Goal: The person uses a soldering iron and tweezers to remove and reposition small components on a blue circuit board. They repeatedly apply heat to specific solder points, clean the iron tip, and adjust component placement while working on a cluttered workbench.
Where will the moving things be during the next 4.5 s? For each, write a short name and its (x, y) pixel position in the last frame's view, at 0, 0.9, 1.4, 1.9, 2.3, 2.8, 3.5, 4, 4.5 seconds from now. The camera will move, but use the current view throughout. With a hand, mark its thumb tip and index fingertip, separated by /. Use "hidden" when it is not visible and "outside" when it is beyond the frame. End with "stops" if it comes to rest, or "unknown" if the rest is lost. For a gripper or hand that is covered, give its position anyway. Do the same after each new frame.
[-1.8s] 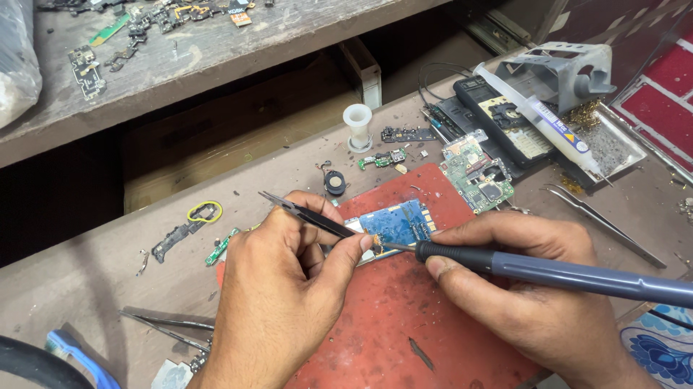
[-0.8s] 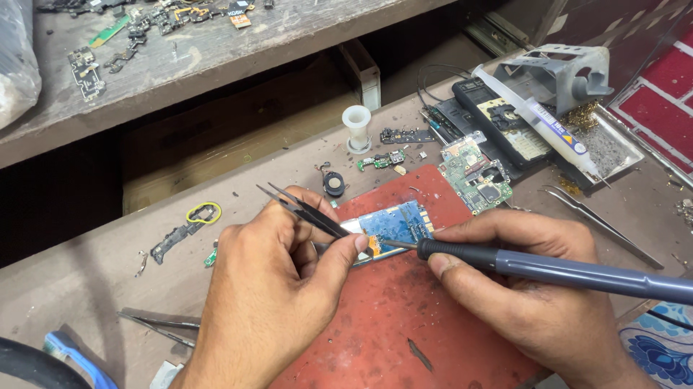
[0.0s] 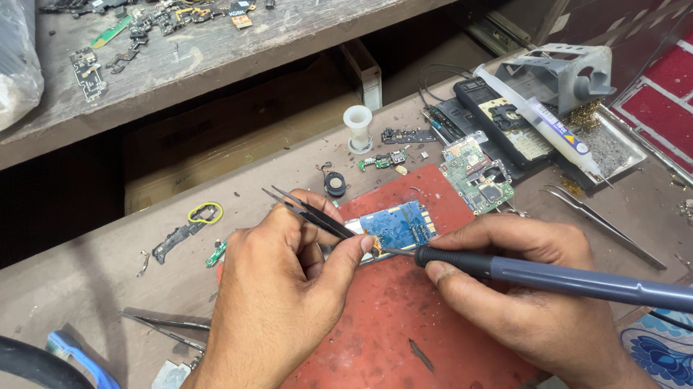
blue-grey soldering iron: (552, 277) (554, 276) (552, 274) (549, 274) (550, 271) (550, 269) (580, 255) (595, 255) (638, 268)
dark metal tweezers: (318, 218) (317, 219) (316, 219) (317, 219) (315, 218) (315, 218) (303, 213) (286, 197) (363, 223)
left hand: (360, 239)/(334, 230) (361, 239)/(334, 227) (357, 240)/(333, 228) (360, 238)/(334, 229) (357, 239)/(333, 227) (357, 240)/(334, 229) (350, 233)/(321, 219) (297, 213)/(313, 203) (365, 273)/(350, 231)
right hand: (442, 276)/(434, 254) (440, 275)/(434, 252) (440, 275)/(434, 252) (438, 271)/(431, 248) (438, 266)/(435, 245) (438, 264)/(434, 243) (471, 235)/(465, 219) (500, 226)/(491, 202) (532, 212)/(522, 186)

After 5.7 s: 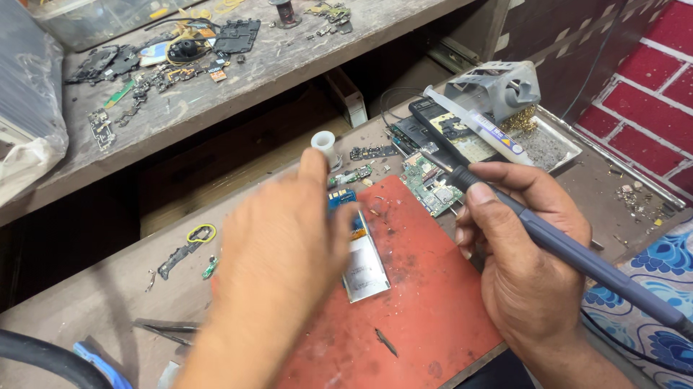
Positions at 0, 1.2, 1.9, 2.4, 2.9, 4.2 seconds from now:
blue-grey soldering iron: (558, 243) (553, 235) (541, 236) (528, 240) (528, 240) outside
dark metal tweezers: (330, 191) (329, 211) (321, 227) (312, 225) (311, 227) (397, 89)
blue circuit board with silver screen: (356, 240) (356, 226) (360, 238) (359, 232) (359, 233) (388, 219)
left hand: (348, 214)/(311, 186) (354, 252)/(322, 196) (360, 270)/(321, 212) (343, 258)/(305, 206) (341, 262)/(308, 212) (410, 109)/(404, 105)
right hand: (482, 192)/(476, 174) (481, 191)/(475, 172) (471, 196)/(463, 177) (448, 208)/(441, 187) (449, 208)/(442, 187) (637, 126)/(622, 129)

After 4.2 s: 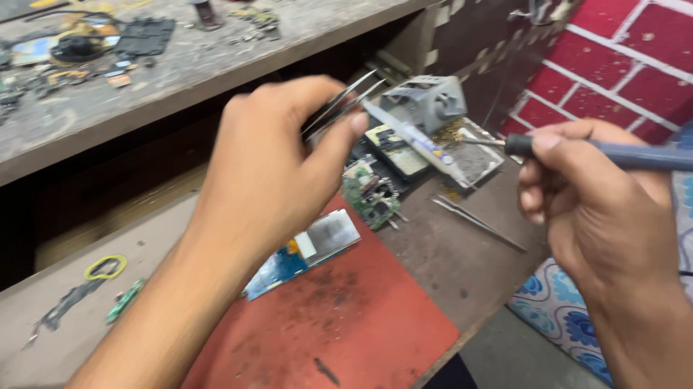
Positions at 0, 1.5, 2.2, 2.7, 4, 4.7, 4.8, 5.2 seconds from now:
blue-grey soldering iron: (628, 157) (561, 109) (563, 122) (638, 142) (449, 152) (449, 161) stops
dark metal tweezers: (336, 106) (417, 71) (419, 75) (419, 77) (253, 150) (284, 162) stops
white plastic solder spool: (261, 166) (261, 166) (261, 166) (261, 166) (261, 166) (297, 184) stops
left hand: (349, 127)/(344, 122) (423, 93)/(409, 74) (425, 94)/(409, 80) (423, 95)/(412, 78) (265, 172)/(259, 143) (294, 179)/(293, 143) stops
right hand: (556, 143)/(544, 146) (471, 128)/(465, 122) (470, 131)/(465, 125) (561, 124)/(550, 133) (393, 150)/(395, 161) (392, 161)/(400, 175) stops

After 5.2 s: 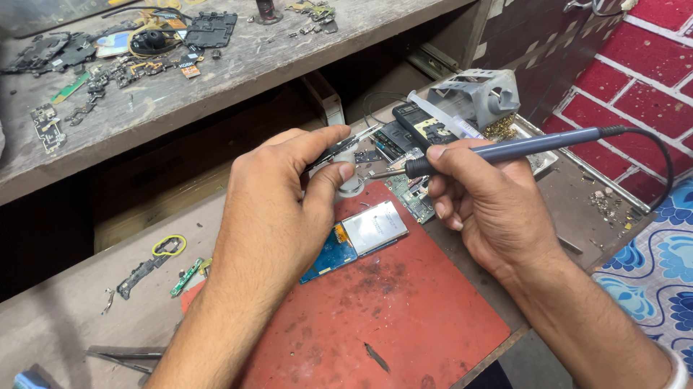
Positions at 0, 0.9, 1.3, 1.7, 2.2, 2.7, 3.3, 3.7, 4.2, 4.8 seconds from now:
blue-grey soldering iron: (499, 150) (502, 151) (509, 152) (502, 155) (453, 201) (430, 233) (428, 243) (427, 245) (428, 243) (430, 239)
dark metal tweezers: (337, 148) (307, 129) (309, 137) (262, 134) (222, 213) (227, 230) (224, 232) stops
white plastic solder spool: (346, 171) (314, 151) (313, 151) (310, 156) stops
left hand: (344, 163)/(344, 130) (312, 152)/(310, 122) (314, 154)/(307, 115) (250, 160)/(268, 148) (245, 219)/(225, 192) (249, 233)/(236, 230) (246, 238)/(233, 231) stops
right hand: (440, 151)/(444, 165) (444, 148)/(446, 159) (450, 148)/(448, 156) (445, 155)/(438, 158) (386, 225)/(374, 215) (357, 255)/(355, 237) (357, 260)/(352, 240) (353, 262)/(347, 238) (357, 264)/(350, 239) (358, 261)/(354, 239)

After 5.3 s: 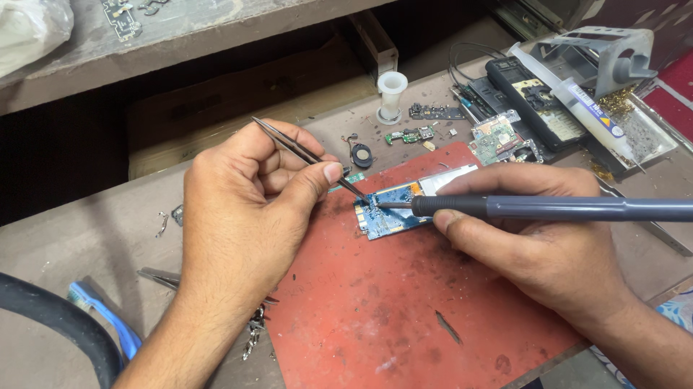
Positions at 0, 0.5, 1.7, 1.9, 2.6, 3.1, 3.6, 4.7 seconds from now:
right hand: (451, 221)/(448, 199) (448, 218)/(445, 196) (445, 213)/(441, 191) (447, 217)/(442, 197) (446, 220)/(441, 198) (444, 213)/(440, 192) (443, 210)/(436, 188) (439, 210)/(434, 189)

